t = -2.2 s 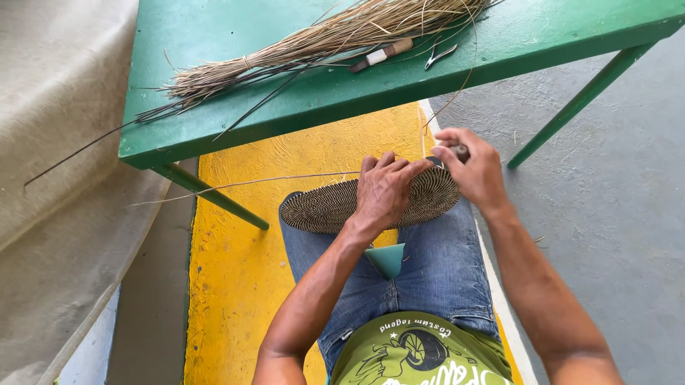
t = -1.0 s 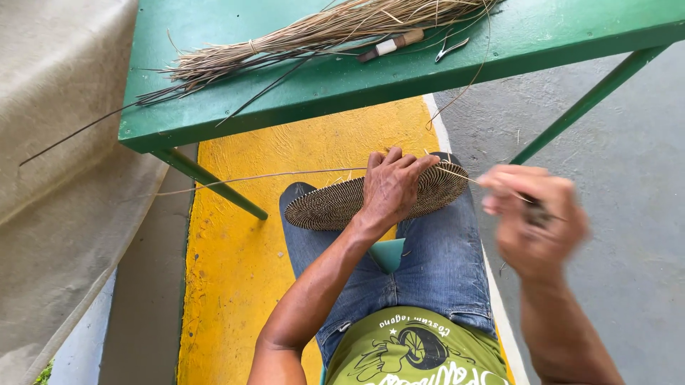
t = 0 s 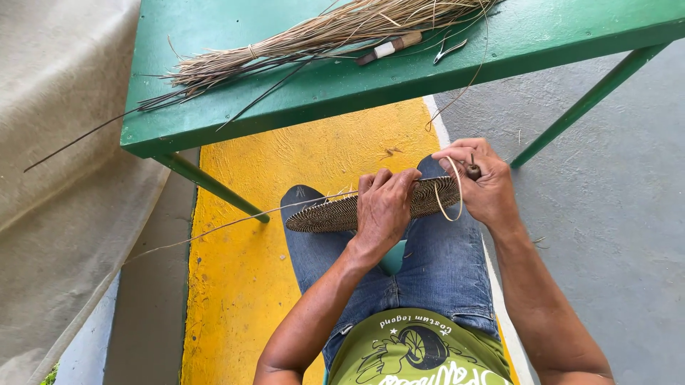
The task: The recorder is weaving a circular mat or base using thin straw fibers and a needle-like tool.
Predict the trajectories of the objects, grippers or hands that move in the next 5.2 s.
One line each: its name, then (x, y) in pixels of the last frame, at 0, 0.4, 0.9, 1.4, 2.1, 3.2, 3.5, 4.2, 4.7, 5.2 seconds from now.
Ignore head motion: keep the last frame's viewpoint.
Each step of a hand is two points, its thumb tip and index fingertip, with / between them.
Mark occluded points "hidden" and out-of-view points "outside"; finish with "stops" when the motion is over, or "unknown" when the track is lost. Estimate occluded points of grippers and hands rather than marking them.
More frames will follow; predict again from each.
oval woven straw mat: (375, 207) (375, 208) (374, 209) (375, 209) (373, 227) (374, 201) stops
wooden-handled awl: (472, 170) (468, 169) (461, 172) (459, 173) (475, 222) (460, 194) (457, 163) (444, 184) (452, 199) (566, 224)
pale straw weaving strand: (455, 217) (467, 209) (458, 203) (453, 193) (465, 238) (450, 157) (453, 124) (414, 138) (422, 144) (459, 204)
left hand: (419, 185)/(419, 175) (421, 187)/(419, 178) (426, 188)/(421, 183) (423, 188)/(421, 182) (375, 240)/(367, 231) (420, 173)/(415, 174) (418, 176)/(420, 171) (416, 171)/(428, 156) (418, 171)/(430, 157) (415, 169)/(421, 154)
right hand: (441, 165)/(438, 157) (441, 165)/(442, 161) (435, 172)/(435, 160) (433, 173)/(432, 156) (450, 225)/(443, 216) (436, 180)/(440, 172) (435, 157)/(441, 157) (424, 170)/(430, 163) (436, 179)/(435, 177) (523, 189)/(533, 183)

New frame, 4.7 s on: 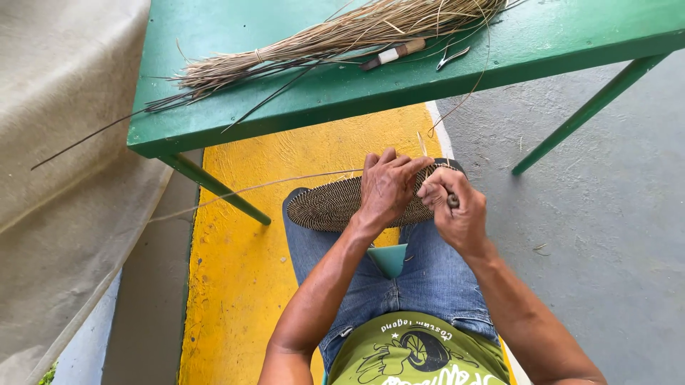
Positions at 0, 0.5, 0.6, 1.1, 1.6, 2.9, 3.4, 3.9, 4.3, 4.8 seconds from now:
wooden-handled awl: (452, 200) (562, 222) (519, 185) (458, 167) (458, 172) (446, 152) (446, 195) (535, 230) (498, 183) (454, 169)
pale straw weaving strand: (422, 147) (458, 203) (445, 229) (449, 205) (453, 202) (425, 146) (417, 147) (453, 185) (435, 222) (444, 201)
left hand: (418, 173)/(430, 159) (415, 172)/(421, 156) (414, 175)/(414, 165) (409, 185)/(411, 172) (412, 187)/(412, 179) (404, 180)/(425, 166) (406, 178)/(423, 163) (411, 175)/(426, 164) (411, 177)/(410, 174) (410, 188)/(412, 176)
right hand: (436, 181)/(435, 178) (520, 189)/(530, 183) (495, 161)/(493, 154) (432, 164)/(432, 159) (430, 173)/(427, 172) (424, 154)/(424, 150) (428, 177)/(429, 174) (501, 196)/(510, 190) (471, 162)/(469, 154) (430, 163)/(432, 157)

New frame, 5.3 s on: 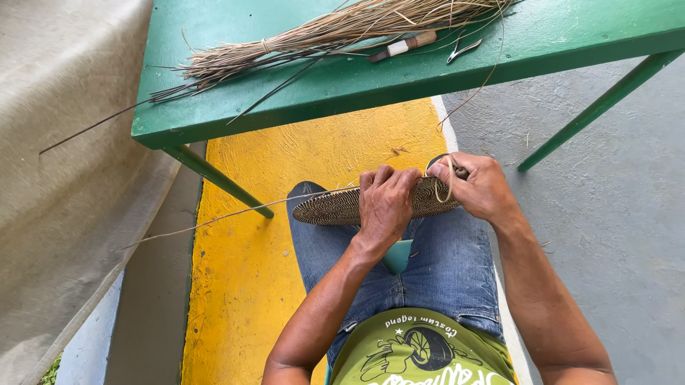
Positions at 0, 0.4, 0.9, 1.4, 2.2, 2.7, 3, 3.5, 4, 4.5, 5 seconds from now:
oval woven straw mat: (381, 202) (381, 197) (383, 196) (384, 195) (383, 195) (378, 201) (378, 206) (378, 211) (377, 216) (377, 217) (377, 209)
wooden-handled awl: (458, 171) (460, 197) (454, 149) (447, 182) (518, 227) (479, 174) (468, 166) (464, 176) (458, 191) (458, 190) (463, 202)
pale straw weaving strand: (447, 192) (436, 164) (430, 131) (429, 124) (451, 185) (439, 198) (449, 193) (448, 204) (441, 204) (439, 197) (447, 158)
left hand: (420, 183)/(419, 178) (419, 174)/(416, 172) (408, 178)/(433, 160) (410, 171)/(429, 155) (413, 171)/(426, 158) (420, 174)/(419, 171) (420, 180)/(419, 174) (419, 193)/(420, 185) (417, 200)/(421, 195) (417, 201)/(420, 194) (418, 190)/(423, 182)
right hand: (434, 169)/(432, 172) (438, 181)/(442, 167) (430, 153)/(430, 149) (427, 169)/(433, 162) (485, 194)/(494, 188) (453, 158)/(454, 149) (442, 158)/(443, 152) (439, 173)/(438, 169) (434, 187)/(433, 192) (434, 185)/(430, 190) (438, 189)/(442, 182)

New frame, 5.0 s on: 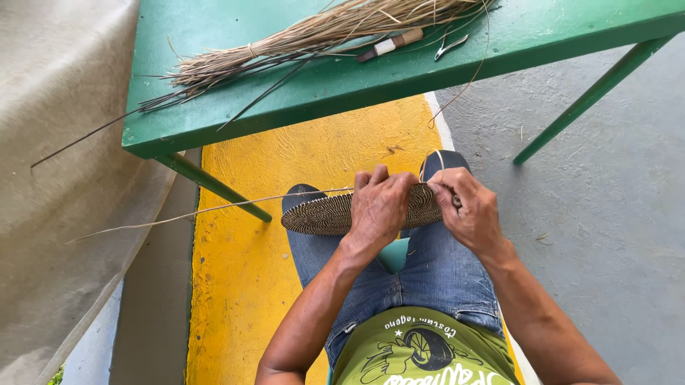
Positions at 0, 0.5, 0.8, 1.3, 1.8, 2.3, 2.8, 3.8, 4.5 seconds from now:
oval woven straw mat: (370, 211) (373, 208) (370, 203) (372, 204) (376, 204) (376, 232) stops
wooden-handled awl: (455, 200) (441, 154) (439, 188) (463, 189) (516, 234) (495, 223) (491, 231) hidden (482, 249)
pale straw weaving strand: (438, 156) (417, 138) (408, 142) (422, 163) (444, 195) (449, 293) (455, 299) (447, 303) (458, 304)
left hand: (410, 190)/(415, 181) (400, 189)/(423, 171) (400, 175)/(419, 163) (406, 173)/(421, 161) (409, 177)/(415, 165) (398, 244)/(396, 233) (398, 250)/(398, 239) (403, 262)/(400, 253) (404, 259)/(402, 249)
right hand: (429, 188)/(433, 181) (417, 160)/(418, 158) (422, 175)/(426, 168) (434, 177)/(434, 174) (478, 209)/(481, 206) (466, 234)/(459, 222) (460, 238)/(454, 226) (447, 259)/(440, 222) (449, 247)/(437, 234)

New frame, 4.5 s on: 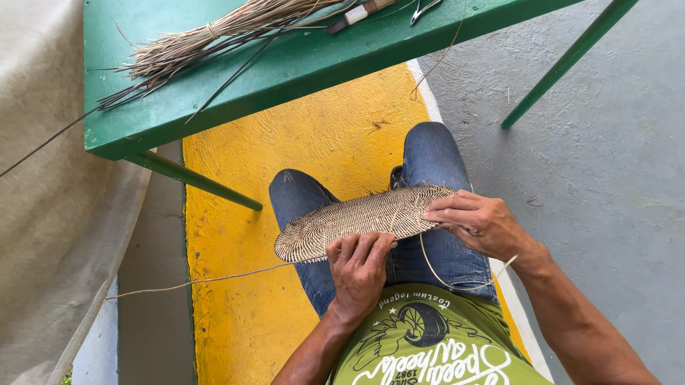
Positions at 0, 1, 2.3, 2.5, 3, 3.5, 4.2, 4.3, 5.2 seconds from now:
oval woven straw mat: (366, 222) (358, 214) (359, 189) (359, 190) (357, 195) (358, 196) (358, 194) stops
wooden-handled awl: (472, 229) (450, 213) (511, 160) (476, 150) (448, 154) (442, 158) (456, 151) (449, 167) (442, 169)
pale straw weaving strand: (449, 287) (442, 275) (446, 149) (425, 192) (433, 177) (431, 178) (420, 155) (420, 154) (422, 147)
left hand: (393, 244)/(390, 235) (391, 221)/(379, 215) (383, 168)/(381, 165) (384, 170)/(382, 165) (385, 179)/(386, 173) (385, 183)/(388, 175) (383, 173)/(385, 159) (384, 173)/(383, 162) (390, 168)/(394, 159)
right hand: (438, 229)/(426, 217) (420, 215)/(422, 203) (464, 136)/(469, 135) (442, 131)/(441, 125) (418, 148)/(419, 141) (416, 157)/(416, 152) (426, 149)/(423, 135) (425, 162)/(419, 154) (421, 168)/(411, 154)

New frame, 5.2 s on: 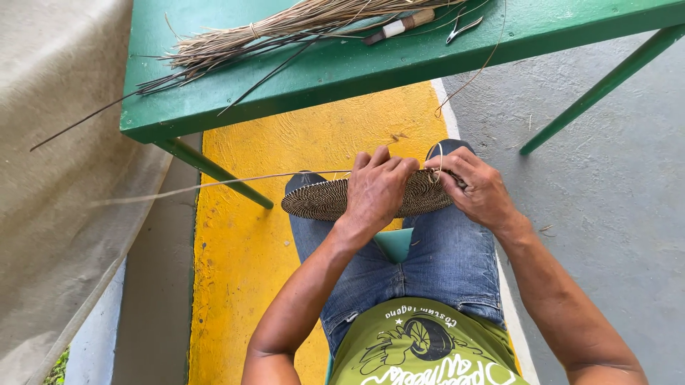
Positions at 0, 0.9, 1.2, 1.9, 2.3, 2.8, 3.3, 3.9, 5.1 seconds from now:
wooden-handled awl: (458, 182) (447, 146) (443, 183) (448, 196) (491, 184) (458, 171) (455, 172) (456, 176) (458, 196)
pale straw weaving strand: (440, 158) (422, 135) (418, 139) (429, 157) (437, 169) (425, 183) (435, 183) (439, 182) (432, 164)
left hand: (407, 177)/(412, 169) (402, 176)/(426, 161) (404, 170)/(424, 156) (407, 171)/(410, 165) (405, 175)/(408, 169) (399, 185)/(407, 172) (400, 188)/(405, 180) (403, 190)/(407, 181) (402, 180)/(410, 173)
right hand: (437, 179)/(429, 165) (424, 150)/(427, 148) (425, 171)/(431, 164) (424, 179)/(428, 172) (457, 159)/(467, 156) (434, 159)/(430, 146) (431, 167)/(428, 159) (432, 169)/(425, 169) (436, 183)/(436, 168)

